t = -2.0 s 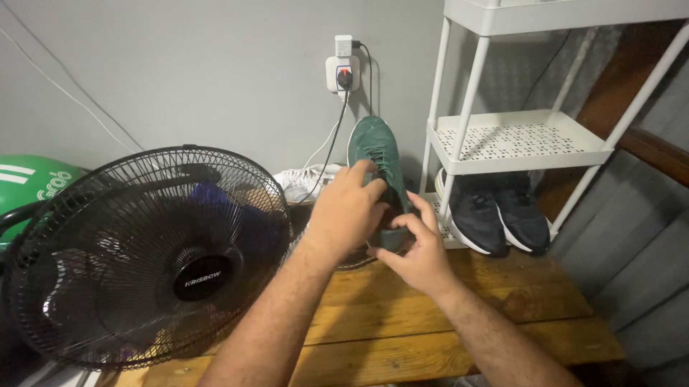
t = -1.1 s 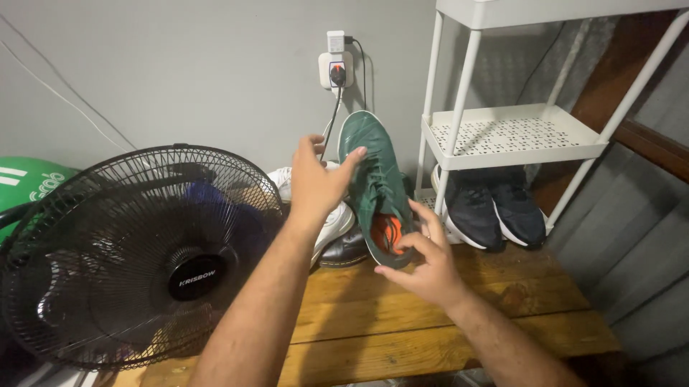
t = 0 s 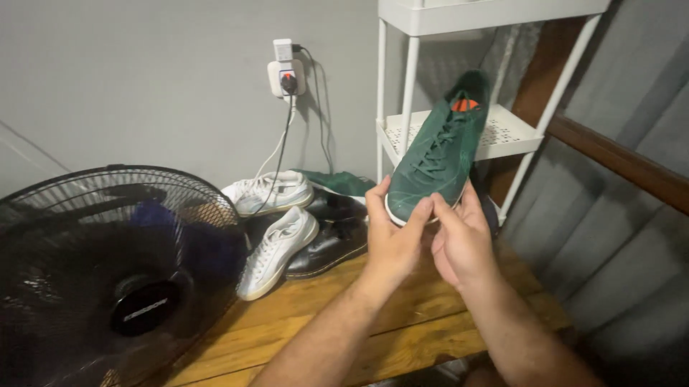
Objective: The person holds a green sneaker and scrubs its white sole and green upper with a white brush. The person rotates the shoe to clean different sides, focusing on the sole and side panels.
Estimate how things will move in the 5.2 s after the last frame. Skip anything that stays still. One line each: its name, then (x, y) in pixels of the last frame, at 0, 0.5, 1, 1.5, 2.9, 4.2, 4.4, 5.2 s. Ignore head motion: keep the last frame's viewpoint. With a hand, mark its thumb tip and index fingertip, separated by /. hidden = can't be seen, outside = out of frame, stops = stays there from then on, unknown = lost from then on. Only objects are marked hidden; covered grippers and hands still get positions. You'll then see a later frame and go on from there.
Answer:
green sneaker with white sole: (439, 151) (481, 130) (490, 105) (487, 110) (508, 107) stops
green sneaker with white sole: (336, 183) (336, 183) (336, 183) (336, 183) (347, 182) (333, 180) (331, 184) (320, 194)
left hand: (429, 202)/(390, 179) (504, 195)/(478, 162) (518, 198)/(505, 157) (505, 199)/(493, 159) (341, 229)/(334, 204) (351, 207)/(303, 166) (345, 197)/(299, 167) (310, 194)/(321, 180)
right hand: (437, 191)/(447, 166) (484, 166)/(512, 150) (516, 119)/(517, 128) (526, 119)/(528, 130) (356, 186)/(369, 170) (355, 203)/(355, 203) (380, 193)/(376, 195) (380, 222)/(367, 225)

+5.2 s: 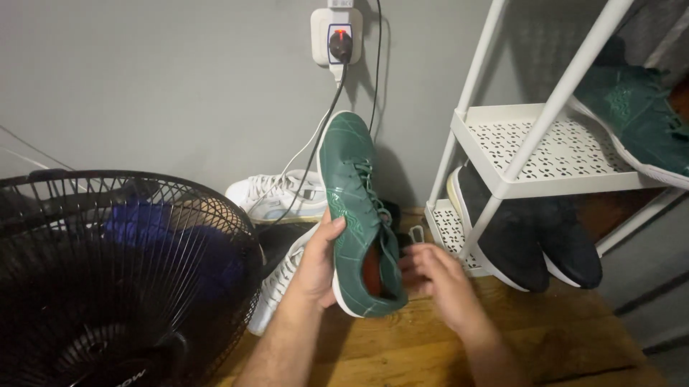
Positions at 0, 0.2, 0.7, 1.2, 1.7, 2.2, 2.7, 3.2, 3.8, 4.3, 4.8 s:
green sneaker with white sole: (355, 215) (362, 217) (357, 220) (365, 222) (380, 229) (380, 227) (383, 227) (369, 223) (380, 223) (374, 219) (384, 225)
white brush with black handle: (418, 239) (418, 239) (418, 239) (418, 239) (418, 239) (418, 239) hidden hidden hidden (435, 214) (438, 198)
left hand: (345, 220)/(358, 195) (346, 224)/(367, 207) (334, 214)/(379, 209) (345, 214)/(372, 207) (363, 219)/(405, 225) (368, 223)/(382, 215) (369, 223)/(382, 221) (364, 218)/(360, 192) (383, 230)/(359, 190) (393, 227)/(354, 177) (389, 237)/(367, 184)
right hand: (426, 251)/(406, 251) (413, 321)/(422, 320) (398, 288)/(414, 259) (433, 240)/(428, 251) (432, 246)/(434, 256) (405, 276)/(404, 271) (408, 283)/(393, 290) (409, 242)/(403, 245) (407, 254)/(410, 238) (439, 248)/(440, 230) (459, 228)/(447, 213)

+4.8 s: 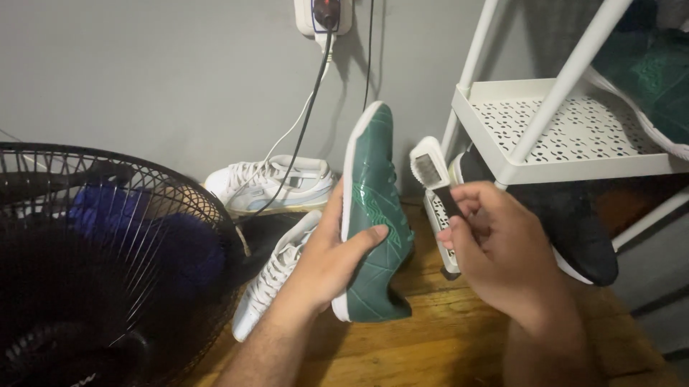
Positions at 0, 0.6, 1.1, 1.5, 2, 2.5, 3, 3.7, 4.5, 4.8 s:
green sneaker with white sole: (375, 215) (395, 232) (394, 233) (393, 233) (388, 231) (382, 239) (383, 240) (386, 244) (386, 237) (386, 235)
white brush with black handle: (438, 185) (426, 176) (432, 166) (436, 160) (429, 169) (439, 158) (438, 156) (426, 166) (447, 152) (445, 152)
left hand: (380, 229)/(358, 170) (401, 257)/(381, 181) (402, 260)/(378, 186) (399, 256)/(379, 185) (394, 256)/(372, 183) (390, 261)/(368, 189) (390, 259)/(366, 188) (397, 260)/(382, 198) (392, 261)/(375, 199) (394, 257)/(372, 197)
right hand: (461, 219)/(448, 202) (447, 200)/(438, 162) (455, 197)/(440, 173) (459, 190)/(443, 170) (455, 193)/(443, 173) (460, 187)/(451, 166) (458, 182)/(451, 165) (449, 192)/(441, 174) (469, 178)/(461, 161) (466, 179)/(458, 161)

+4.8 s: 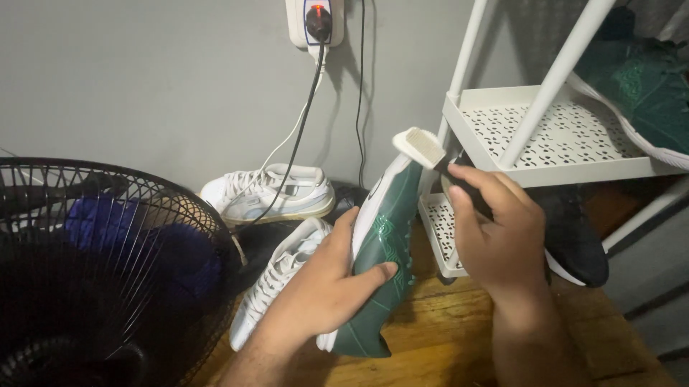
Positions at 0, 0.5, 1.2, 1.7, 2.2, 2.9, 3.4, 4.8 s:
white brush with black handle: (437, 161) (428, 165) (424, 169) (431, 163) (408, 187) (443, 159) (410, 183) (427, 173)
right hand: (459, 188)/(450, 170) (451, 191)/(442, 172) (449, 197)/(440, 177) (451, 188)/(442, 170) (436, 209)/(420, 193) (461, 187)/(454, 167) (436, 208)/(423, 192) (453, 200)/(446, 179)

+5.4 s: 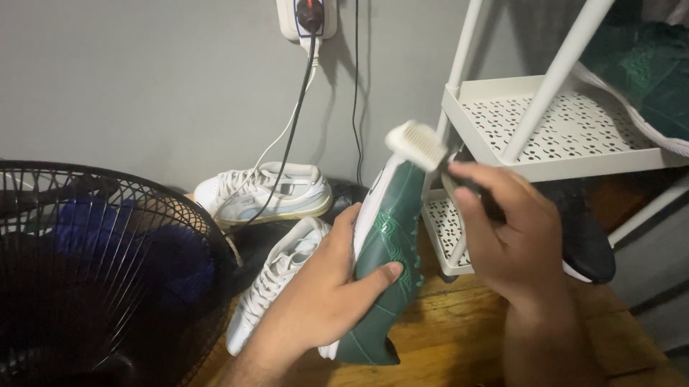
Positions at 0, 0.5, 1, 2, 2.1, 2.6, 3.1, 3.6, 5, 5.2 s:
white brush with black handle: (437, 160) (448, 151) (450, 149) (426, 168) (427, 163) (418, 175) (444, 153) (431, 161) (424, 167) (446, 152)
right hand: (462, 193)/(455, 168) (471, 182)/(462, 160) (472, 179)/(464, 158) (454, 199)/(445, 175) (459, 190)/(444, 172) (446, 201)/(435, 179) (467, 181)/(459, 161) (458, 188)/(445, 168) (454, 194)/(444, 173) (471, 181)/(462, 159)

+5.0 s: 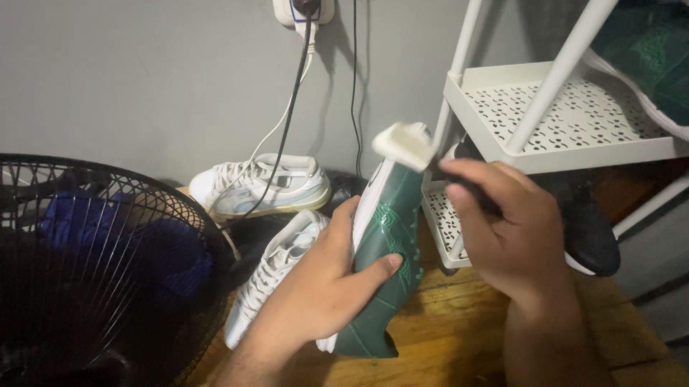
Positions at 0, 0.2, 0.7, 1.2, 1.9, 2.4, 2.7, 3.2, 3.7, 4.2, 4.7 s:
white brush with black handle: (425, 159) (447, 144) (446, 149) (427, 168) (431, 160) (420, 179) (433, 158) (445, 151) (421, 175) (453, 145) (428, 157)
right hand: (455, 187)/(446, 166) (474, 174)/(464, 151) (475, 177)/(462, 152) (454, 195)/(445, 173) (461, 184)/(450, 165) (452, 203)/(441, 182) (462, 185)/(454, 163) (472, 178)/(460, 155) (451, 198)/(441, 174) (479, 172)/(473, 151) (458, 182)/(446, 160)

